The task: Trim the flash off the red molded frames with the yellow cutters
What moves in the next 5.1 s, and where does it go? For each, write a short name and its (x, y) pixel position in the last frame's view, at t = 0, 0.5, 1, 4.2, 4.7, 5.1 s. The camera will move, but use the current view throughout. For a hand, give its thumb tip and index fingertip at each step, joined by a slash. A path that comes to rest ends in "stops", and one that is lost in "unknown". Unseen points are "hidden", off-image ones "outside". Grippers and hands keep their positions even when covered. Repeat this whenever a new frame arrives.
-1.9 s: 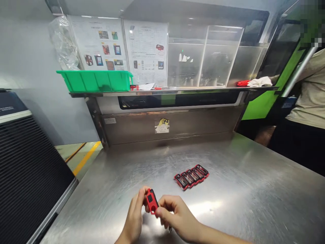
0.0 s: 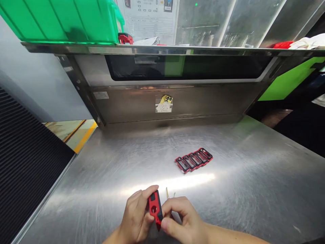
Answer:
red and black molded frame: (155, 208) (158, 214) (160, 212) hidden hidden hidden
left hand: (152, 219)/(158, 191) (154, 206)/(156, 223) (159, 197)/(171, 229) unknown
right hand: (160, 223)/(165, 231) (163, 211)/(167, 228) (164, 192)/(169, 218) unknown

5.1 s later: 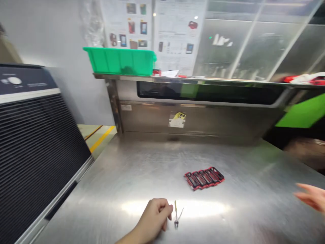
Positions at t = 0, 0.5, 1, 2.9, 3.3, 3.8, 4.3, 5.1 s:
red and black molded frame: (191, 181) (193, 182) (164, 199) (167, 220) (169, 216) (174, 210) stops
left hand: (173, 205)/(169, 220) (177, 204)/(171, 220) (151, 186)/(165, 197) (163, 195)/(159, 218) (167, 194)/(162, 219) (165, 201)/(172, 198) (169, 207)/(172, 223) (175, 199)/(169, 226)

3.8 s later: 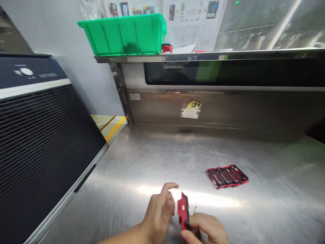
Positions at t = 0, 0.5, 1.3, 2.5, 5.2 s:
red and black molded frame: (183, 212) (181, 217) (182, 215) (183, 223) hidden
left hand: (173, 200)/(181, 195) (178, 206)/(181, 221) (185, 199)/(178, 224) (179, 201)/(171, 213) (179, 199)/(173, 208)

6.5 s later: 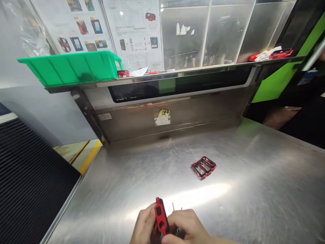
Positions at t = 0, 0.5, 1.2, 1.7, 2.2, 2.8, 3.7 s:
red and black molded frame: (161, 216) (164, 221) (163, 223) (165, 216) (167, 224) (166, 204) (163, 211)
right hand: outside/(162, 238) outside/(167, 241) outside (164, 222)/(168, 230) (167, 201)/(171, 226) (164, 207)/(167, 218) (166, 198)/(164, 218)

